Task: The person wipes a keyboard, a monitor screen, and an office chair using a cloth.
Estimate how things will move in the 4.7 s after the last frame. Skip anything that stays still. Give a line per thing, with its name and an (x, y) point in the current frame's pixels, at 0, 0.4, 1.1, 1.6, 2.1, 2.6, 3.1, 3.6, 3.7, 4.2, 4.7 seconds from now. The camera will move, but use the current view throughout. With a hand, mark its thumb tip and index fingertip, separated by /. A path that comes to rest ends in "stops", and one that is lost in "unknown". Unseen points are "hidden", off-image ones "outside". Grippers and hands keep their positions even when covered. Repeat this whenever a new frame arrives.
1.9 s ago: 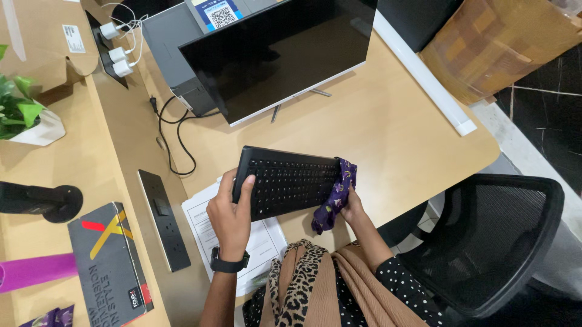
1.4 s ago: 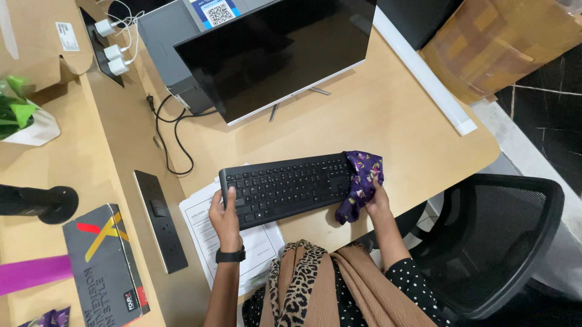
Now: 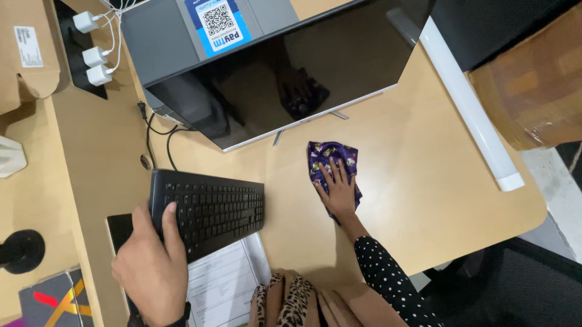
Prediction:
black keyboard: (216, 213) (221, 195) (200, 191) (206, 175) (250, 134) (294, 85) (309, 86) (313, 99) (307, 102) (261, 145) (160, 187)
purple patterned cloth: (334, 170) (318, 142) (259, 161) (264, 162) (340, 145) (326, 142) (397, 102) (363, 121) (382, 120) (308, 161) (274, 179)
left hand: (171, 206)/(150, 201) (182, 198)/(162, 192) (164, 192)/(146, 190) (182, 171)/(162, 165) (249, 137)/(233, 140) (290, 98)/(281, 104) (310, 102)/(302, 106) (301, 130)/(303, 118) (308, 119)/(296, 122) (260, 135)/(236, 130) (140, 178)/(98, 167)
right hand: (315, 184)/(320, 163) (298, 146)/(304, 127) (265, 167)/(248, 161) (252, 171)/(238, 161) (326, 152)/(327, 136) (309, 161)/(302, 145) (369, 98)/(376, 89) (336, 120)/(336, 111) (352, 121)/(354, 107) (286, 169)/(285, 152) (256, 195)/(247, 181)

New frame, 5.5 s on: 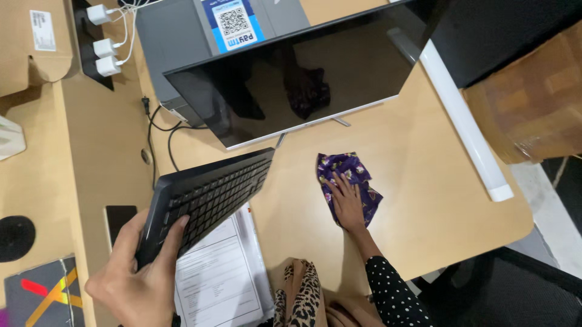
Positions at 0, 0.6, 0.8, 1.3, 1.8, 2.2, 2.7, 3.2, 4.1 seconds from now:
black keyboard: (216, 200) (333, 167) (328, 162) (323, 164) (324, 159) (325, 159) (326, 161) stops
purple patterned cloth: (348, 185) (391, 213) (391, 208) (390, 208) (389, 209) (388, 209) (383, 211) (311, 83) (396, 43)
left hand: (181, 219)/(155, 212) (279, 174)/(277, 173) (274, 175)/(274, 175) (269, 176)/(268, 181) (280, 180)/(264, 180) (280, 179)/(264, 179) (272, 182)/(257, 176) (239, 89)/(235, 60) (231, 60)/(239, 47)
right hand: (332, 197)/(325, 181) (367, 209)/(372, 192) (368, 208)/(373, 191) unknown

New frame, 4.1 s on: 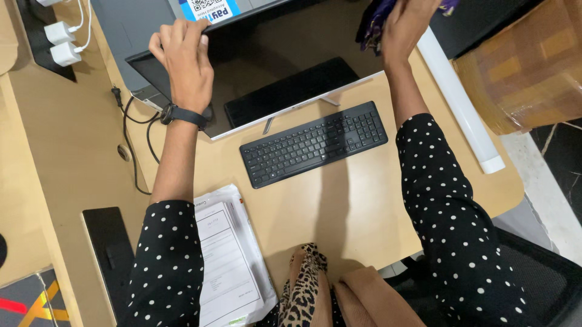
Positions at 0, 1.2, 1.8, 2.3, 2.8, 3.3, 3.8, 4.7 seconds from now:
purple patterned cloth: (380, 20) (384, 54) (372, 48) (256, 83) (355, 45) (297, 109) (331, 96) (300, 91)
right hand: outside (399, 44)/(419, 37) (389, 30)/(409, 21) (271, 92)/(255, 86) (358, 30)/(385, 11) (306, 99)/(325, 95) (336, 85)/(353, 76) (305, 104)/(292, 88)

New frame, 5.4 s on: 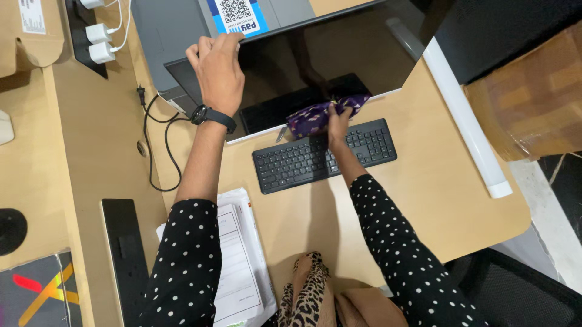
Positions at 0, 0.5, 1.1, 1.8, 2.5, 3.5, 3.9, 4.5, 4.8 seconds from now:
purple patterned cloth: (323, 115) (247, 142) (290, 76) (222, 123) (347, 42) (221, 102) (246, 134) (232, 77) (265, 47)
left hand: (236, 46)/(242, 38) (237, 46)/(244, 37) (168, 49)/(184, 54) (174, 46)/(194, 52) (197, 77)/(183, 52) (150, 62)/(164, 53) (165, 63)/(179, 81) (164, 60)/(182, 73) (159, 62)/(176, 78)
right hand: (332, 105)/(350, 105) (247, 132)/(247, 134) (302, 51)/(303, 57) (221, 135)/(218, 121) (340, 38)/(351, 27) (206, 119)/(192, 111) (247, 150)/(229, 146) (232, 103)/(196, 99) (260, 71)/(233, 60)

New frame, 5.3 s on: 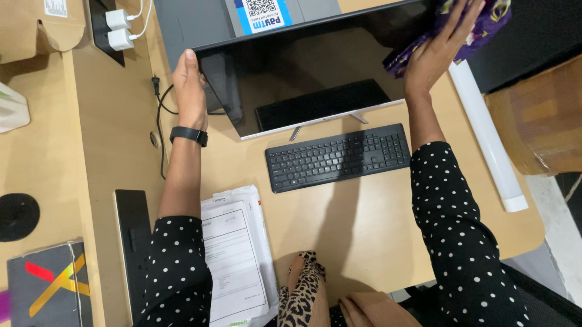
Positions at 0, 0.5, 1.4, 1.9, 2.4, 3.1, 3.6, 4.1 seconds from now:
purple patterned cloth: (447, 38) (407, 67) (303, 96) (417, 86) (299, 130) (271, 170) (357, 214) (321, 242)
left hand: (188, 51)/(200, 71) (194, 48)/(208, 64) (190, 47)/(203, 68) (189, 44)/(203, 63) (194, 45)/(209, 62) (207, 75)/(209, 64) (263, 196)/(262, 188) (286, 213)/(288, 204)
right hand: (439, 43)/(455, 5) (392, 69)/(429, 48) (306, 122)/(279, 113) (410, 88)/(436, 65) (303, 119)/(319, 113) (286, 167)/(281, 154) (359, 209)/(369, 187) (304, 253)/(299, 230)

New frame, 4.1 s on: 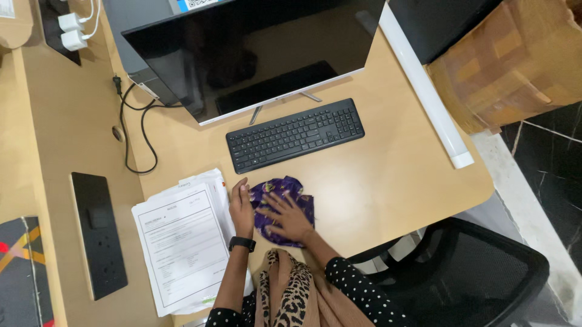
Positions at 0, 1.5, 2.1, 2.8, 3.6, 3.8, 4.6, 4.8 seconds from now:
purple patterned cloth: (283, 212) (387, 219) (284, 260) (416, 208) (423, 226) (419, 241) (438, 278) (438, 287)
black mesh-back office chair: (459, 274) (459, 274) (459, 274) (459, 274) (426, 270) (423, 280) (428, 304) (427, 310)
left hand: (242, 187)/(245, 180) (235, 231)/(225, 215) (236, 229)/(227, 220) (369, 223)/(346, 196) (369, 211)/(342, 183) (370, 213)/(342, 185) (374, 215)/(348, 184) (374, 215)/(349, 184)
right hand: (267, 224)/(261, 204) (361, 218)/(373, 202) (270, 283)/(266, 254) (401, 212)/(404, 198) (431, 224)/(436, 221) (426, 237)/(434, 233) (444, 277)/(451, 273) (445, 285)/(452, 281)

